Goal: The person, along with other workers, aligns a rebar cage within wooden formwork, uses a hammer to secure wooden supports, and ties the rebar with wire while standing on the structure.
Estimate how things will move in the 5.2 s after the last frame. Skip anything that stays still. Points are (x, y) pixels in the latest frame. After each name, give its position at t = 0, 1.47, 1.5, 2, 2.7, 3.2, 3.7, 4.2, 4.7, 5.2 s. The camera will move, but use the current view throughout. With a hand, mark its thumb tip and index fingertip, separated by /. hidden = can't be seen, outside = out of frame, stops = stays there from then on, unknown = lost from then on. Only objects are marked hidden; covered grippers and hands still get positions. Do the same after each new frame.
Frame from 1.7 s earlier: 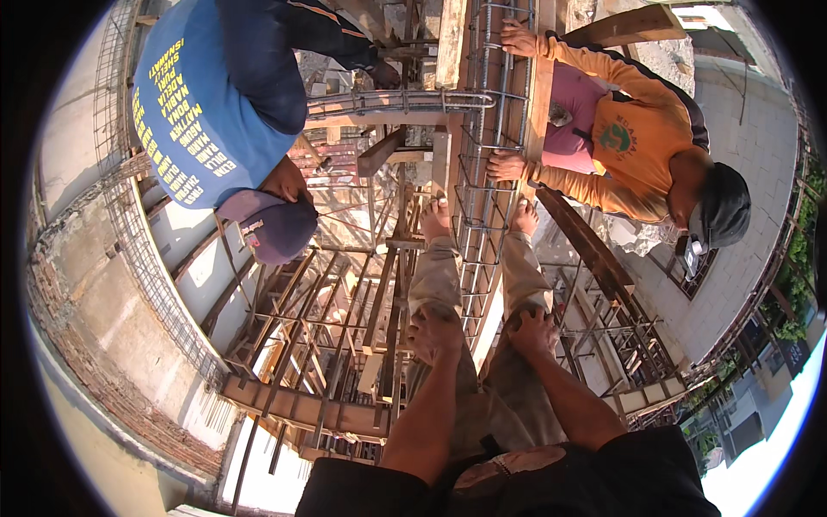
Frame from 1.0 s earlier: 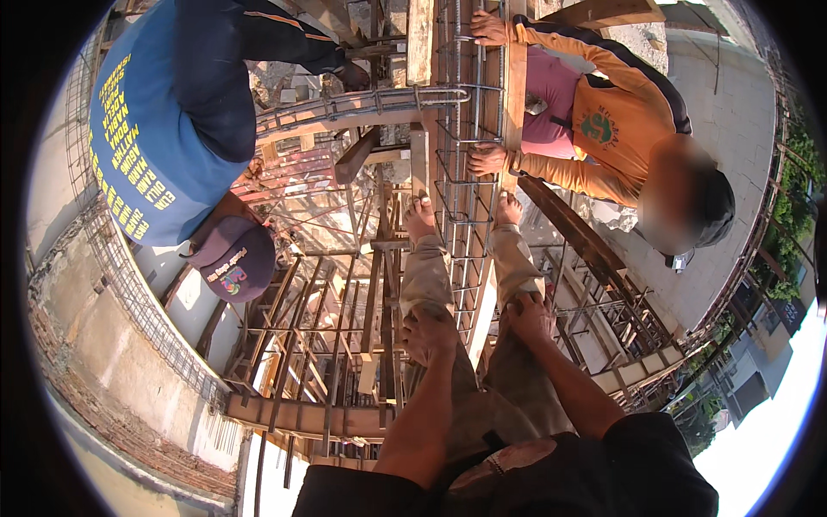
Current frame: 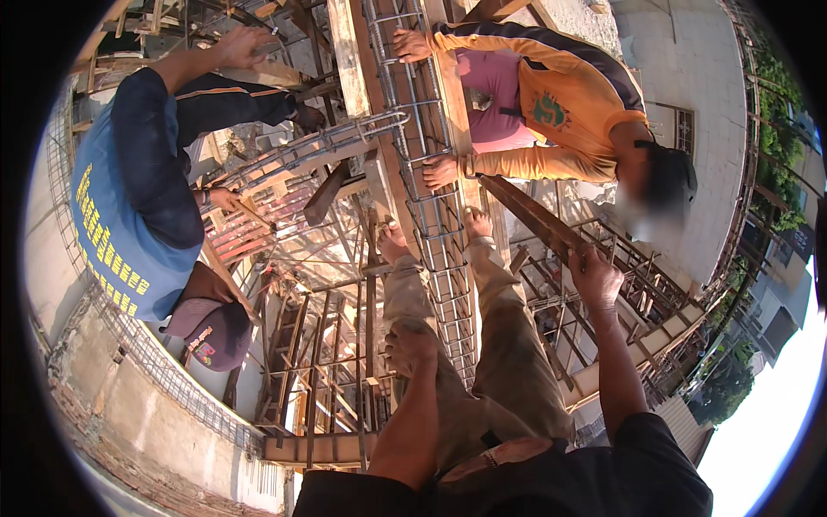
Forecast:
long steel rebar cage: (432, 207) (432, 207) (432, 207) (432, 207) (432, 207) (432, 207) (432, 207) (449, 202) (434, 213) (437, 215)
left hand: (420, 327)/(395, 326) (437, 312)/(410, 313) (437, 311)/(410, 313) (436, 312)/(408, 313) (445, 320)/(417, 322) (443, 320)/(418, 320) (443, 313)/(418, 313) (449, 259)/(439, 260) (422, 239)/(411, 243) (419, 232)/(418, 238)
right hand: (576, 252)/(584, 251) (562, 246)/(572, 243) (561, 246)/(571, 243) (566, 242)/(573, 238) (569, 251)/(576, 244) (570, 251)/(576, 244) (566, 257)/(572, 247) (492, 245)/(481, 252) (460, 239)/(449, 249) (462, 217)/(467, 212)

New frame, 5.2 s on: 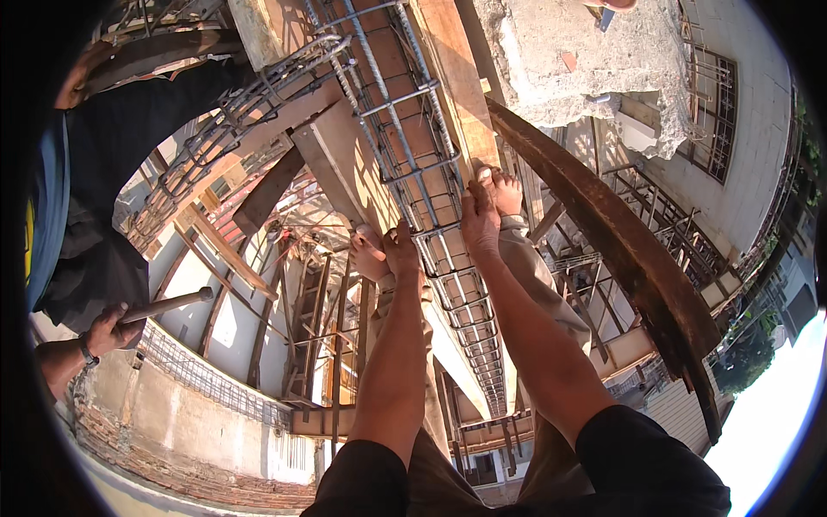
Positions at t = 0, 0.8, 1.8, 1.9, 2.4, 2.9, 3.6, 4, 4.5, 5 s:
long steel rebar cage: (424, 194) (404, 154) (371, 134) (383, 132) (396, 130) (383, 124) (377, 120) (355, 118) (383, 120) (375, 120)
left hand: (400, 222)/(401, 227) (395, 188)/(400, 204) (400, 200)/(403, 204) (415, 202)/(414, 203) (432, 205)/(425, 207) (411, 197)/(411, 202) (418, 197)/(417, 204) (400, 206)/(387, 209) (397, 42)/(380, 61) (420, 198)/(406, 197)
right hand: (463, 196)/(470, 185) (434, 192)/(437, 188) (434, 185)/(436, 194) (442, 183)/(444, 191) (450, 183)/(449, 192) (440, 183)/(440, 202) (441, 180)/(443, 203) (447, 164)/(459, 181) (476, 166)/(492, 164) (458, 170)/(469, 174)

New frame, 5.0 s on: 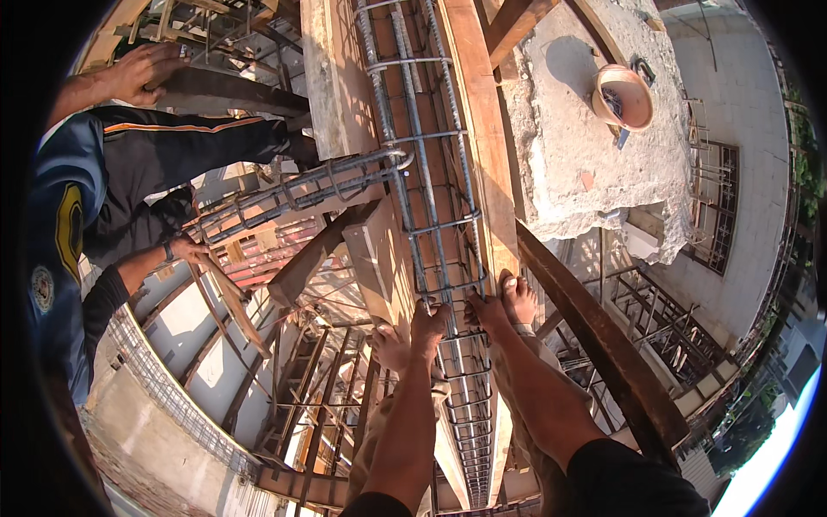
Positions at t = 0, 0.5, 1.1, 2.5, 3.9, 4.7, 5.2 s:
long steel rebar cage: (446, 252) (443, 253) (446, 252) (450, 251) (439, 304) (453, 317) (457, 312)
left hand: (449, 305)/(436, 301) (442, 295)/(440, 297) (438, 297)/(441, 305) (441, 297)/(437, 313) (437, 379)/(430, 385) (439, 393)/(442, 391) (444, 387)/(441, 395)
right hand: (486, 284)/(493, 288) (466, 291)/(467, 306) (468, 288)/(466, 306) (488, 287)/(492, 293) (470, 364)/(476, 372) (483, 379)/(487, 391) (490, 375)/(494, 393)

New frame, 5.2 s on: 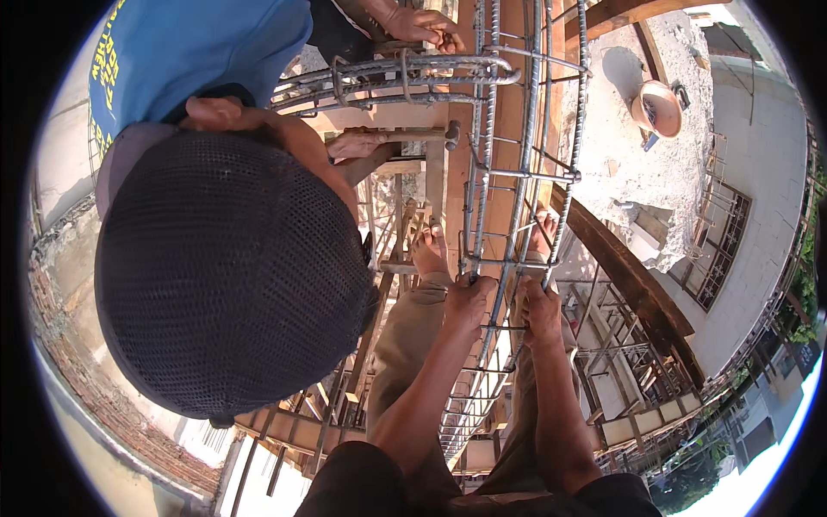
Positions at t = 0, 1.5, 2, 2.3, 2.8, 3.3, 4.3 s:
long steel rebar cage: (514, 213) (526, 212) (520, 214) (504, 215) stops
left hand: (488, 280)/(483, 289) (501, 273)/(496, 278) (489, 272)/(484, 276) (482, 271)/(476, 276) (474, 272)/(470, 274) stops
right hand: (530, 275)/(531, 293) (536, 272)/(533, 285) (527, 274)/(525, 286) (522, 279)/(512, 285) stops

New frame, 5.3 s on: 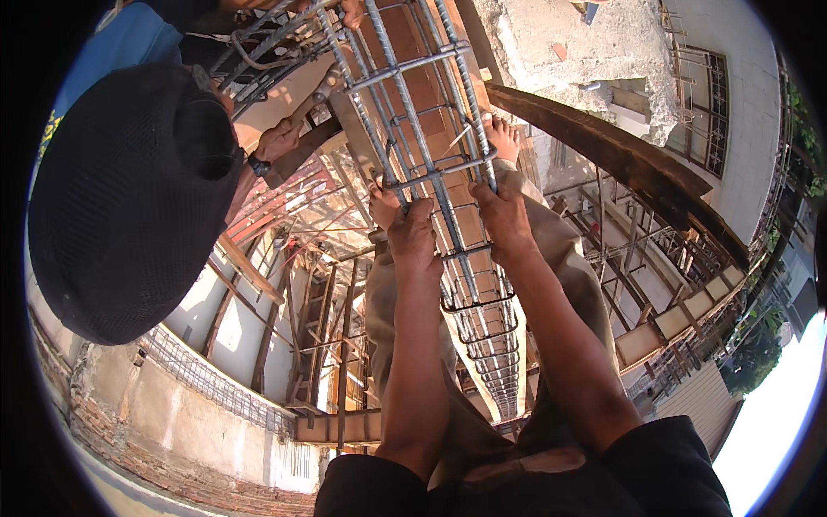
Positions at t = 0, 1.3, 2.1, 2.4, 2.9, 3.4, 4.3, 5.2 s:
long steel rebar cage: (424, 129) (422, 131) (422, 132) (421, 129) (422, 129) (421, 128) (425, 140) (445, 137)

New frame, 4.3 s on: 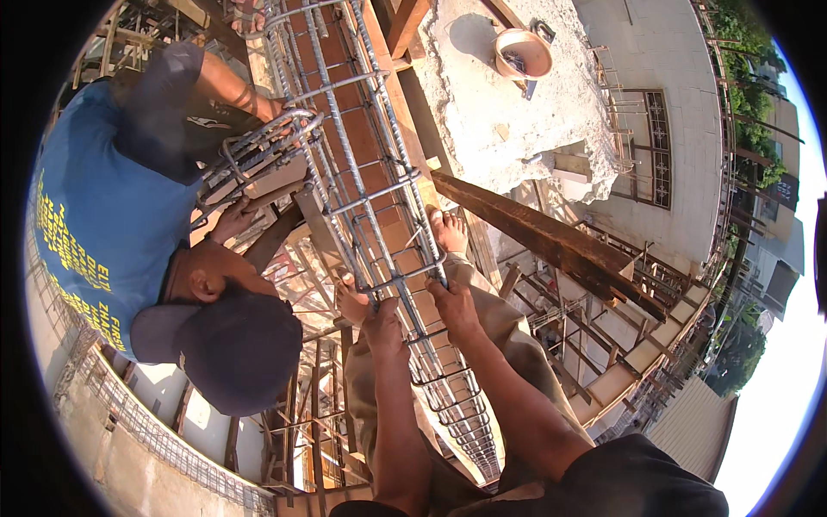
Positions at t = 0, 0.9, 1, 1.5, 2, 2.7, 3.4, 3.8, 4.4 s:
long steel rebar cage: (388, 239) (405, 235) (398, 233) (386, 226) (387, 242) (391, 238) (383, 239) (382, 239) (395, 232)
left hand: (389, 298)/(391, 302) (401, 296)/(400, 299) (398, 293)/(397, 299) (388, 234)/(384, 240) (394, 296)/(388, 300) (398, 301)/(394, 300) (390, 304)/(390, 307) (388, 304)/(389, 306) (405, 300)/(400, 298)
right hand: (435, 283)/(435, 294) (438, 280)/(443, 289) (432, 279)/(437, 286) (420, 252)/(427, 262) (429, 288)/(436, 300) (431, 287)/(436, 297) (428, 291)/(428, 297) (432, 289)/(430, 301) (439, 283)/(440, 292)

